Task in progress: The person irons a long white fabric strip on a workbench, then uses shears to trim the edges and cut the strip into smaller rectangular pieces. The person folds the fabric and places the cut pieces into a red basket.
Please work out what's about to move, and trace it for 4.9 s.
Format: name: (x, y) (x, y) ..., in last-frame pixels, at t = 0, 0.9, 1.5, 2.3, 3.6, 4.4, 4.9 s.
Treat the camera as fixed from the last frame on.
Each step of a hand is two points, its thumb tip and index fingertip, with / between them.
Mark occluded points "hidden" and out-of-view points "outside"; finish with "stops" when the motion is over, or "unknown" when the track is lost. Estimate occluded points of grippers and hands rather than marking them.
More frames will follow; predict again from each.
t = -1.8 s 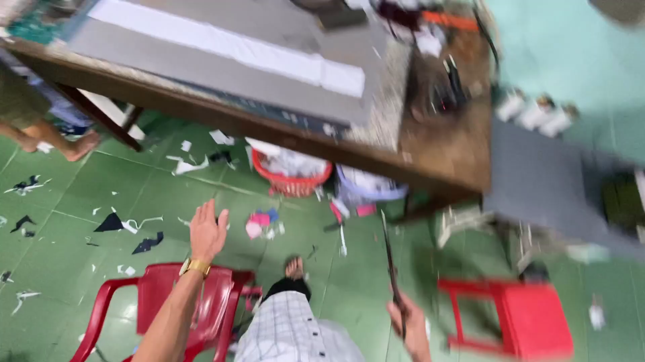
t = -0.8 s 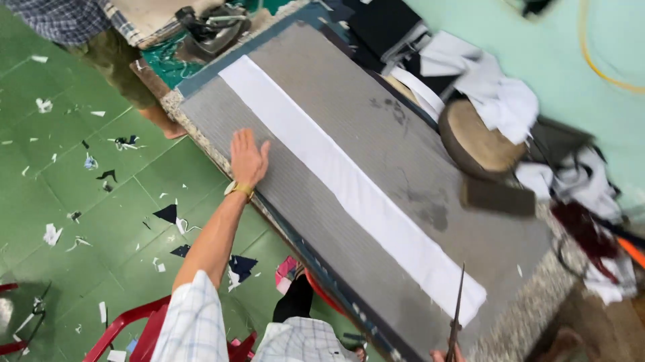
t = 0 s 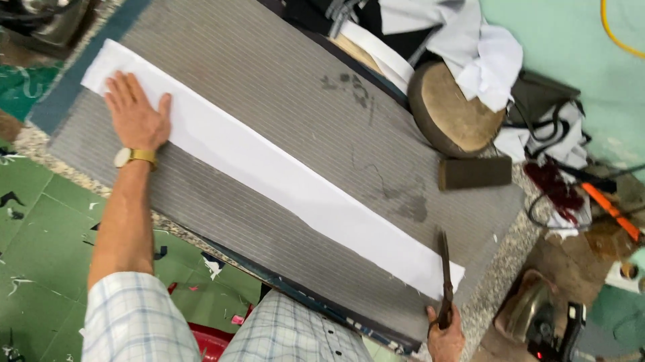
large dark metal shears: (446, 283) (474, 321) (474, 310) (460, 247) (466, 217) stops
steam iron with black handle: (542, 320) (542, 320) (542, 320) (542, 320) (549, 327) (423, 281) (398, 248)
left hand: (167, 95)/(128, 74) (416, 305)/(412, 281) (463, 307)/(458, 280) (441, 300)/(433, 271) (380, 238)/(368, 208) (307, 186)/(291, 154) (309, 185)/(295, 151)
right hand: (430, 309)/(451, 306) (490, 354)/(479, 331) (488, 344)/(480, 322) (480, 282)/(484, 263) (562, 322)/(585, 313) (408, 277)/(417, 269) (383, 242)/(394, 237)

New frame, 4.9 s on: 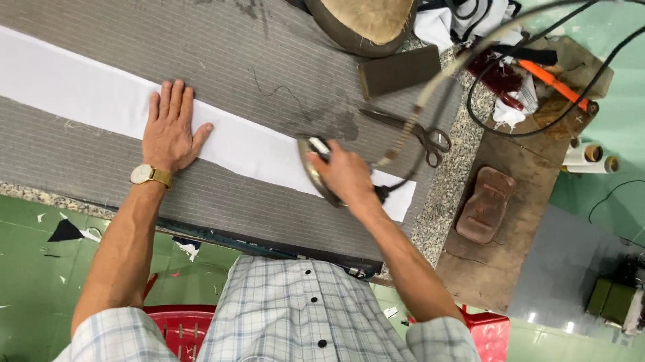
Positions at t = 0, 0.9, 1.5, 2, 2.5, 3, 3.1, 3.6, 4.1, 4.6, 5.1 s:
steam iron with black handle: (331, 171) (409, 195) (278, 151) (355, 166) (408, 189) (424, 201) (423, 203) (435, 215) (502, 214) (510, 210) (510, 210)
dark rectangular block: (400, 71) (400, 71) (400, 71) (400, 71) (400, 71) (419, 71) (394, 102) (364, 176) (384, 180) stops
left hand: (214, 125)/(190, 90) (214, 124)/(188, 89) (205, 119)/(186, 88) (208, 120)/(188, 86) (405, 101)/(411, 57) (415, 97)/(434, 61) (390, 127)/(417, 96) (363, 195)/(388, 176) (385, 199)/(407, 182) stops
right hand: (302, 164)/(321, 159) (398, 184)/(411, 181) (232, 147)/(251, 139) (333, 148)/(346, 154) (401, 170)/(407, 181) (422, 184)/(423, 191) (418, 186)/(424, 199) (433, 199)/(437, 212) (512, 187)/(512, 207) (502, 232)/(546, 215) (490, 222)/(535, 208)

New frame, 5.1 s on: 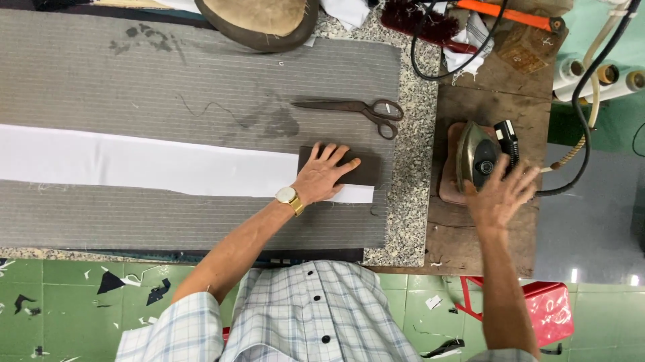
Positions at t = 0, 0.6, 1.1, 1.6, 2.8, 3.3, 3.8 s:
long white fabric strip: (149, 167) (149, 167) (172, 169) (173, 175) (172, 160) (253, 175) (296, 158)
dark rectangular block: (339, 167) (163, 72) (149, 63) stops
left hand: (342, 185)/(358, 160) (174, 96)/(161, 74) (33, 150)/outside (1, 113)/outside (280, 201)/(266, 176) (203, 173)/(194, 155) (142, 159)/(141, 148)
right hand: (463, 181)/(507, 154) (353, 171)/(351, 159) (359, 178)/(366, 170) (357, 182)/(360, 185) (357, 196)/(369, 172) (455, 183)/(450, 168) (478, 90)/(466, 81)

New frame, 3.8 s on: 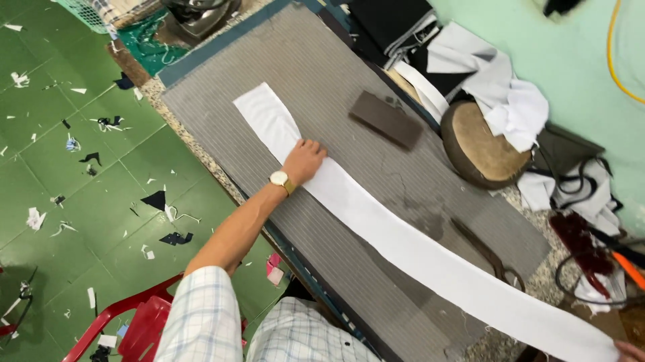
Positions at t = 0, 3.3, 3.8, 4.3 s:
long white fabric strip: (405, 246) (368, 227) (368, 220) (349, 148)
left hand: (318, 160)/(323, 154) (312, 115)/(308, 116) (319, 112)/(309, 115) (259, 21)/(260, 25)

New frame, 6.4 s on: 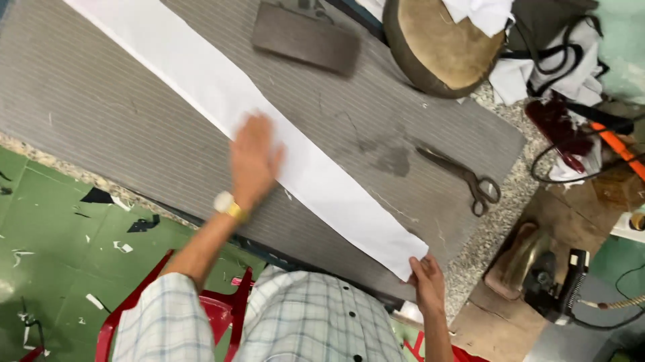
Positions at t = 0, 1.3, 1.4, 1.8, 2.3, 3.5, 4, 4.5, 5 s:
long white fabric strip: (240, 105) (292, 140) stops
large dark metal shears: (463, 172) (462, 173) (466, 180) (477, 205) (462, 303) (454, 293) stops
left hand: (281, 147)/(270, 121) (412, 310)/(414, 286) (416, 305)/(416, 279) (411, 300)/(412, 273) (407, 293)/(409, 268) (410, 297)/(413, 276) stops
right hand: (411, 259)/(416, 255) (481, 197)/(482, 183) (480, 199)/(483, 183) (478, 228)/(479, 204) (477, 313)/(455, 287) (461, 311)/(457, 289) (465, 312)/(461, 290) (463, 311)/(460, 290) (454, 305)/(452, 286)

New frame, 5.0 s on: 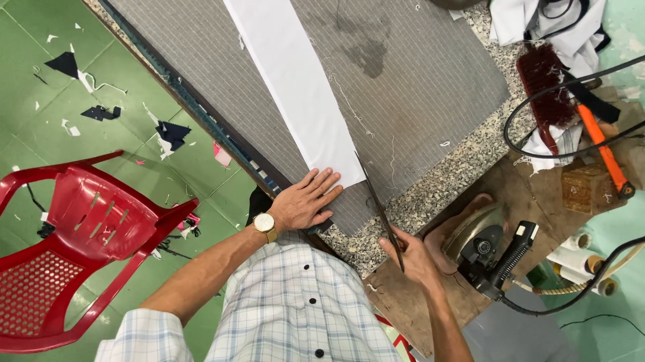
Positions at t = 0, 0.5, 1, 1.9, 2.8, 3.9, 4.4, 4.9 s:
large dark metal shears: (382, 213) (379, 210) (375, 200) (368, 187) (358, 163) (346, 140) (341, 132) (345, 133)
left hand: (335, 213)/(347, 186) (335, 212)/(346, 185) (334, 211)/(345, 184) (334, 211)/(344, 184) (331, 214)/(342, 186) (307, 160)/(314, 139) (242, 21)/outside (244, 25)/outside
right hand: (380, 242)/(385, 229) (376, 237)/(376, 226) (372, 224)/(375, 215) (368, 213)/(371, 205) (354, 186)/(364, 184) (345, 161)/(353, 166) (338, 156)/(349, 157) (339, 152)/(349, 152)

